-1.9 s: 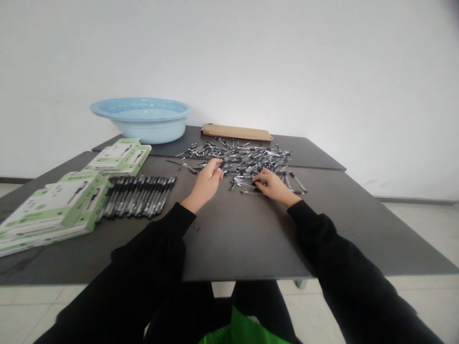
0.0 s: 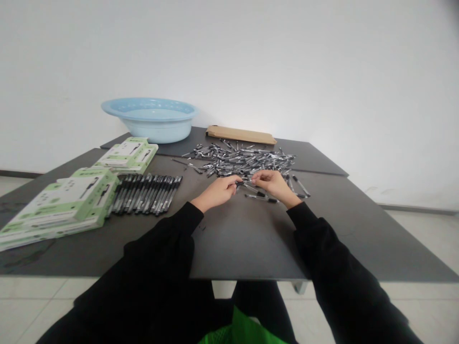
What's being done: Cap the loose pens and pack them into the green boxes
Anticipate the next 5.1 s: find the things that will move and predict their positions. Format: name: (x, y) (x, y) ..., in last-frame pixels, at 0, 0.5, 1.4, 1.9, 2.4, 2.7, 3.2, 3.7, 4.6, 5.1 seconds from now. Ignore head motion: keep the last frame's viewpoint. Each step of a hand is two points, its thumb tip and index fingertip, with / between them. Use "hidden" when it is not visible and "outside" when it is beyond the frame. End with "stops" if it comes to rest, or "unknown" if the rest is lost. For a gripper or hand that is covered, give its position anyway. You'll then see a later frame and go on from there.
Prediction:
left hand: (234, 187)/(243, 184) (238, 188)/(245, 183) (245, 183)/(246, 187) (245, 182)/(244, 188) (243, 178)/(246, 190) (244, 179)/(243, 190) (247, 184)/(241, 191) (244, 177)/(247, 195) (246, 179)/(247, 189) (250, 184)/(252, 193)
right hand: (251, 181)/(252, 181) (249, 183)/(250, 182) (254, 174)/(251, 174) (252, 174)/(251, 177) (250, 175)/(249, 180) (250, 175)/(250, 180) (249, 176)/(248, 181) (255, 171)/(253, 175) stops

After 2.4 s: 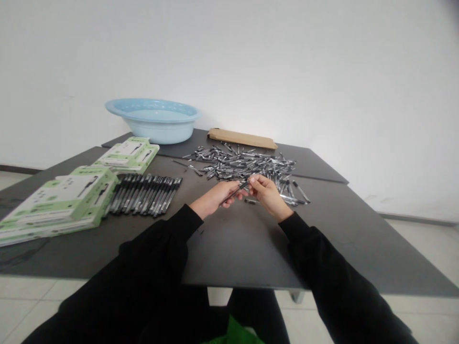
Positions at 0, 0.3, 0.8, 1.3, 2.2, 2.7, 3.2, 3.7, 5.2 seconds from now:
clear pen with black grip: (238, 190) (239, 190) (239, 191) (239, 192) (239, 193) (240, 195) (246, 189) (225, 179) (232, 186)
left hand: (243, 182)/(246, 194) (244, 183)/(243, 194) (248, 188)/(241, 195) (244, 180)/(247, 199) (247, 183)/(247, 193) (251, 188)/(252, 197) (246, 189)/(245, 199) (225, 177)/(228, 182) (233, 191)/(234, 192)
right hand: (251, 179)/(250, 184) (250, 179)/(250, 184) (249, 180)/(249, 185) (256, 175)/(253, 179) (255, 175)/(251, 180) (255, 176)/(252, 181) (253, 177)/(250, 182) (247, 190)/(238, 189) (253, 184)/(246, 184)

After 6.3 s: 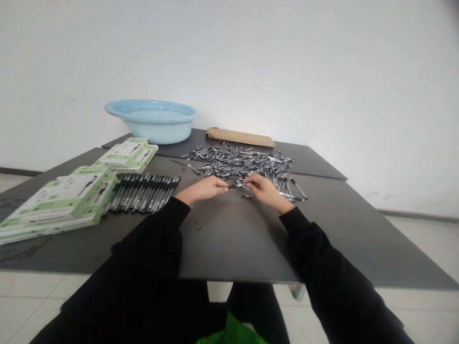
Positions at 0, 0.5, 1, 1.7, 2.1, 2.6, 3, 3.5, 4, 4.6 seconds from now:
clear pen with black grip: (230, 186) (232, 189) (231, 192) (204, 177) (135, 175) (132, 178) hidden hidden hidden hidden
clear pen barrel with black grip: hidden hidden hidden hidden hidden hidden hidden (248, 190) (245, 188) (234, 184)
left hand: (229, 191)/(225, 197) (232, 192)/(229, 198) (229, 195)/(231, 198) (207, 180)/(205, 183) (140, 174)/(137, 182) (147, 183)/(138, 183) (160, 182)/(154, 173) (192, 173)/(193, 166) (246, 192)/(241, 199) (234, 186)/(233, 191)
right hand: (248, 185)/(243, 184) (245, 187)/(240, 188) (243, 191)/(238, 193) (248, 182)/(243, 176) (245, 193)/(237, 196) (243, 197)/(236, 199) (250, 190)/(243, 193) (258, 198)/(255, 199) (249, 189)/(244, 192) (290, 183)/(286, 182)

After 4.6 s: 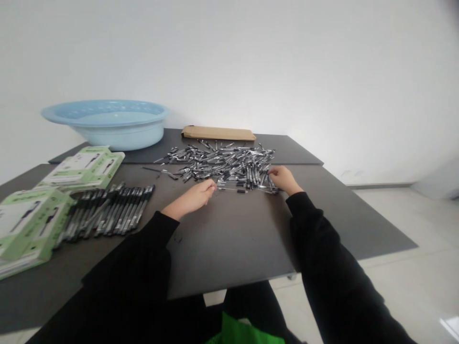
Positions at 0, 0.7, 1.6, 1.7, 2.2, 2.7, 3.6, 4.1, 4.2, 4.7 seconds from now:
clear pen barrel with black grip: (214, 185) (218, 188) (216, 184) (216, 183) (212, 178) (210, 175) (220, 182) (226, 185) stops
thin black ink refill: hidden hidden hidden hidden hidden (273, 175) (278, 157) (261, 158) stops
left hand: (215, 188)/(214, 193) (218, 190)/(218, 195) (216, 189)/(218, 192) (214, 188)/(219, 188) (209, 182)/(215, 181) (207, 180)/(213, 177) (220, 186)/(222, 188) (227, 187)/(224, 195) stops
right hand: (272, 176)/(268, 175) (262, 180)/(265, 179) (275, 173)/(279, 181) (275, 173)/(278, 180) (281, 170)/(274, 167) (274, 179)/(272, 181) (276, 159)/(279, 166) (256, 158)/(258, 161) stops

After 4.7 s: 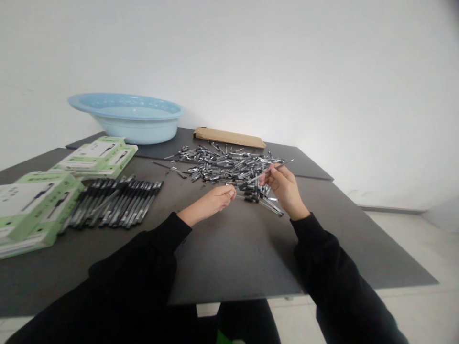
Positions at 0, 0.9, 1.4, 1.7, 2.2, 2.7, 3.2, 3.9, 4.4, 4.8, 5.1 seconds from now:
clear pen barrel with black grip: (237, 190) (238, 192) (238, 194) (237, 194) (237, 194) (238, 193) (188, 155) (193, 156) (200, 159) (204, 164) (204, 163)
thin black ink refill: (275, 168) (278, 168) (279, 167) (280, 167) (280, 168) (265, 174) hidden hidden hidden hidden hidden
left hand: (238, 191)/(232, 201) (240, 195)/(232, 203) (239, 196)/(232, 204) (239, 196)/(232, 204) (239, 197)/(232, 206) (240, 196)/(234, 205) (191, 152)/(194, 159) (196, 156)/(197, 164) (201, 161)/(202, 168) stops
right hand: (271, 169)/(271, 171) (272, 171)/(272, 172) (272, 171)/(271, 173) (274, 171)/(272, 172) (274, 172)/(273, 173) (258, 180)/(255, 182) (246, 195)/(243, 193) (245, 186)/(239, 186) (229, 183)/(229, 185) (224, 184)/(226, 187) (226, 187)/(225, 187)

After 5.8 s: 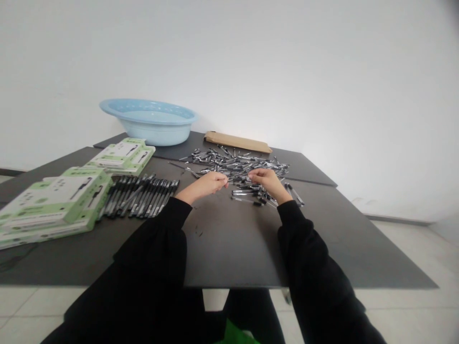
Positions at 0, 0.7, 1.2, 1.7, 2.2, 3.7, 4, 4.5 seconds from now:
clear pen barrel with black grip: (229, 179) (230, 179) (232, 178) (227, 181) (228, 181) (236, 181) (220, 171) (221, 174)
left hand: (228, 183)/(226, 189) (226, 183)/(225, 189) (230, 181)/(229, 184) (231, 176)/(231, 185) (232, 177)/(227, 181) (236, 180)/(235, 189) (220, 169)/(221, 175) (222, 172)/(223, 178)
right hand: (248, 177)/(248, 177) (249, 178)/(248, 177) (245, 176)/(245, 176) (244, 173)/(243, 176) (243, 171)/(243, 178) (244, 170)/(244, 180) (236, 174)/(233, 175) (230, 184)/(227, 183)

